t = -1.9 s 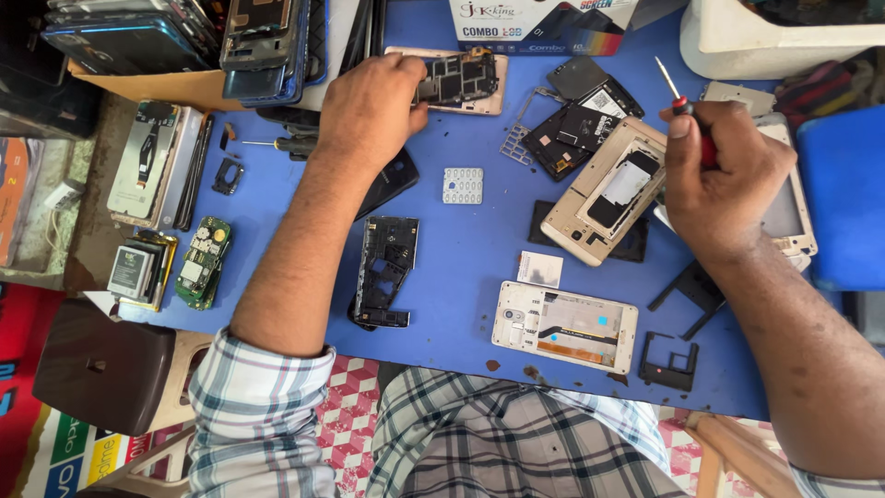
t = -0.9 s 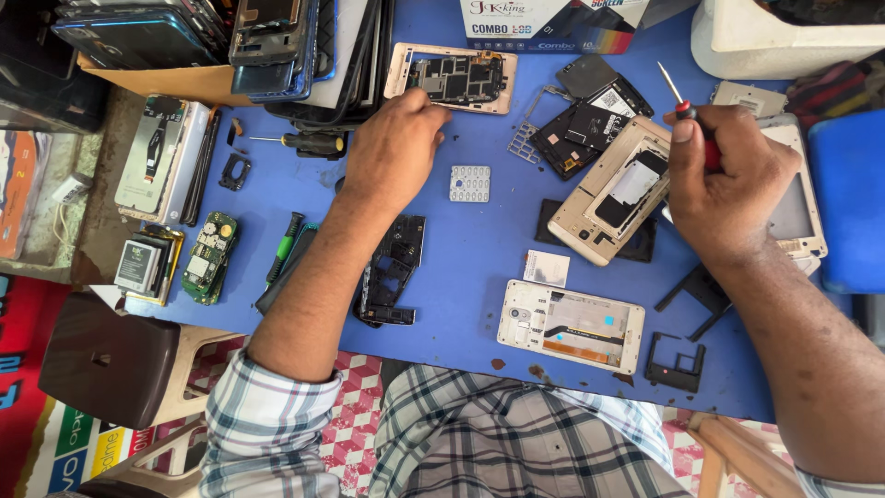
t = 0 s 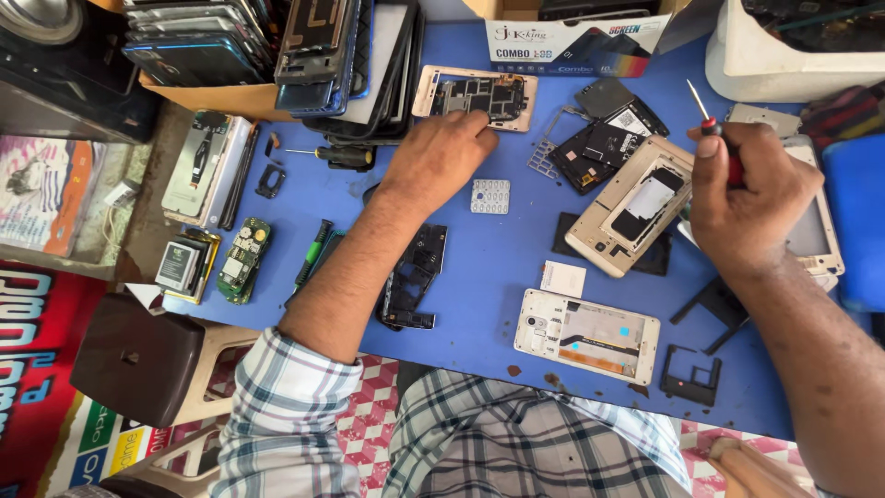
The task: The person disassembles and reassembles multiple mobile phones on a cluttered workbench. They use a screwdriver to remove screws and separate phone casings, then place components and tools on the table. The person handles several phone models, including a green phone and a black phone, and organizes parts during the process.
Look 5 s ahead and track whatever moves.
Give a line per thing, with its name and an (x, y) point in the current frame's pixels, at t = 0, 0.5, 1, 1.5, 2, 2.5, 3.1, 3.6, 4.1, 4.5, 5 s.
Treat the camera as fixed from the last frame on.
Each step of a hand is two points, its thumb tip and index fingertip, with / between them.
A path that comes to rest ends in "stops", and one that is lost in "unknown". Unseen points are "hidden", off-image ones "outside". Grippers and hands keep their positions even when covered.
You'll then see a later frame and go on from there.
red-handled screwdriver: (712, 130) (725, 130) (715, 145) (707, 141) (694, 148) (689, 156) (683, 159) (686, 154) (687, 149) (695, 155) (692, 161)
left hand: (464, 157)/(475, 149) (405, 272)/(397, 266) (304, 394)/(306, 371) (365, 323)/(344, 323) (400, 224)/(399, 187) (406, 221)/(401, 184) (432, 287)/(404, 263) (451, 280)/(437, 276) (468, 296)/(445, 282) (461, 288)/(438, 278) (492, 256)/(465, 221)
right hand: (704, 135)/(707, 142) (722, 141)/(719, 145) (711, 165)/(710, 171) (706, 169)/(704, 164) (694, 159)/(696, 156) (687, 162)/(695, 165) (690, 186)/(692, 180) (680, 179)/(683, 177) (683, 177)/(684, 170) (694, 175)/(698, 172) (689, 166)/(698, 171)

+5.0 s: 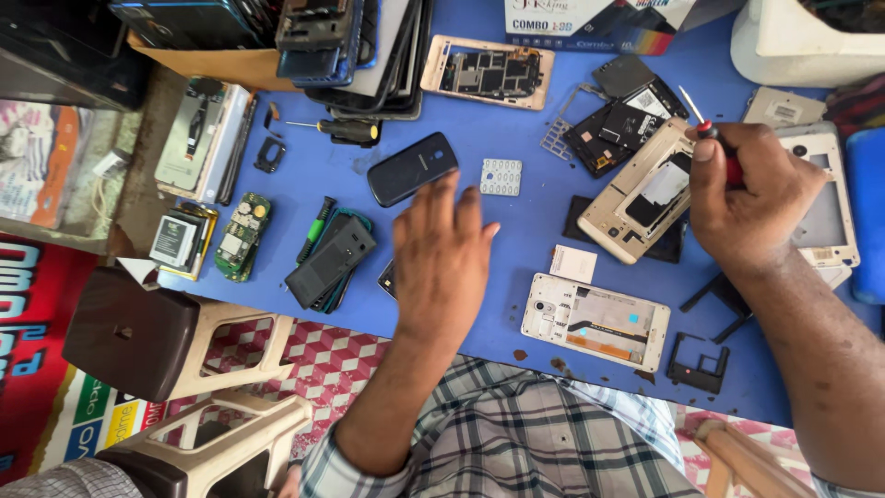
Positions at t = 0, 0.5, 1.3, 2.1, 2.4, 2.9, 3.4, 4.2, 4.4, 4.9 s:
red-handled screwdriver: (708, 133) (711, 123) (717, 121) (714, 127) (708, 126) (705, 128) (693, 126) (746, 322) (759, 372) (671, 394)
small patterned silver shield plate: (501, 176) (499, 171) (497, 164) (480, 76) stops
dark navy Samsung back cover: (412, 169) (412, 169) (412, 169) (412, 169) (435, 160) (423, 136) (405, 159) stops
white phone chassis: (595, 321) (595, 321) (595, 321) (595, 321) (595, 321) (595, 321) (590, 322) (536, 345) (565, 383) (578, 343)
left hand: (496, 228)/(469, 191) (517, 209)/(502, 191) (491, 177)/(489, 165) (442, 153)/(426, 120) (430, 184)/(419, 155) (426, 163)/(429, 153) (579, 362)/(587, 288) (525, 378)/(525, 308) (550, 409)/(554, 342) (536, 349)/(495, 252)
right hand: (704, 137)/(713, 143) (714, 132)/(717, 135) (718, 129)/(723, 134) (713, 135)/(722, 144) (705, 133)/(715, 140) (709, 132)/(713, 142) (701, 136)/(703, 140) outside (726, 374)/(720, 367) (629, 385)/(646, 355)

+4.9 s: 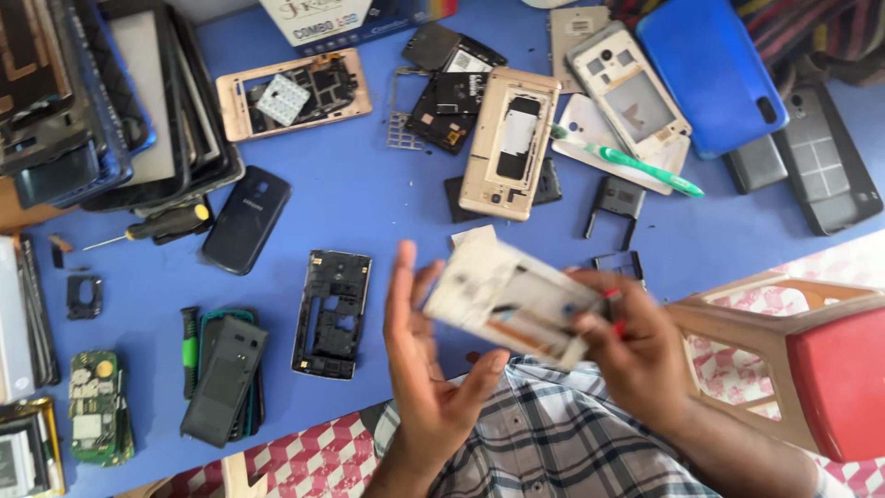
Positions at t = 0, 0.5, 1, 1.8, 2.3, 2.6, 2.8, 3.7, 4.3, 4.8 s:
red-handled screwdriver: (613, 307) (495, 298) (500, 287) (551, 252) (557, 248) (534, 255) (536, 282) (488, 316) hidden hidden
white phone chassis: (514, 302) (434, 336) (447, 319) (471, 283) (437, 255) (463, 262) (475, 258) (484, 282) stops
small white-backed LCD screen: (473, 237) (468, 249) (479, 271) (525, 258) (548, 264) (530, 268) (513, 294) (426, 324) (420, 332) (416, 319)
left hand: (495, 348)/(404, 276) (435, 333)/(414, 291) (447, 317)/(388, 274) (468, 278)/(416, 236) (432, 256)/(402, 220) (450, 260)/(422, 219) (501, 306)/(469, 259) (437, 336)/(410, 314) (438, 345)/(406, 317) (432, 335)/(398, 311)
right hand: (578, 319)/(577, 284) (507, 300)/(493, 273) (501, 292)/(498, 267) (541, 260)/(547, 240) (556, 271)/(550, 242) (543, 275)/(537, 248) (526, 287)/(534, 281) (501, 308)/(482, 280) unknown

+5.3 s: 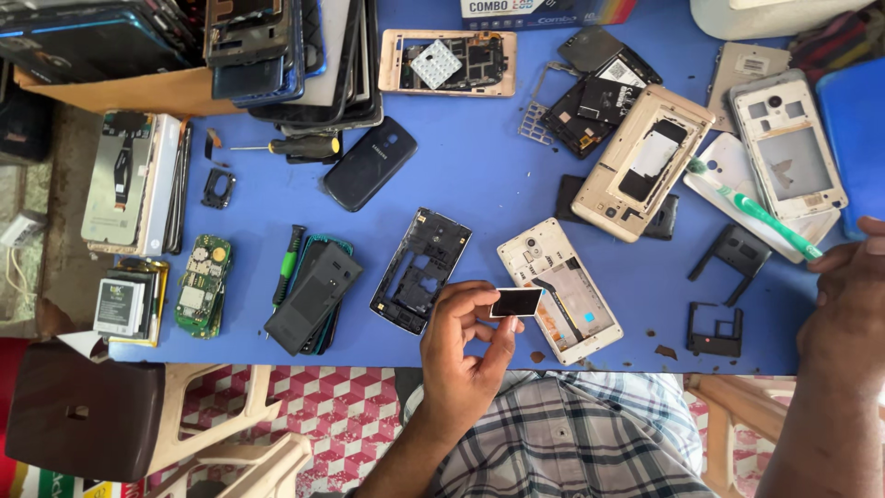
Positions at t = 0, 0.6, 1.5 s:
left hand: (511, 321)/(492, 291) (508, 309)/(512, 289) (511, 320)/(503, 274)

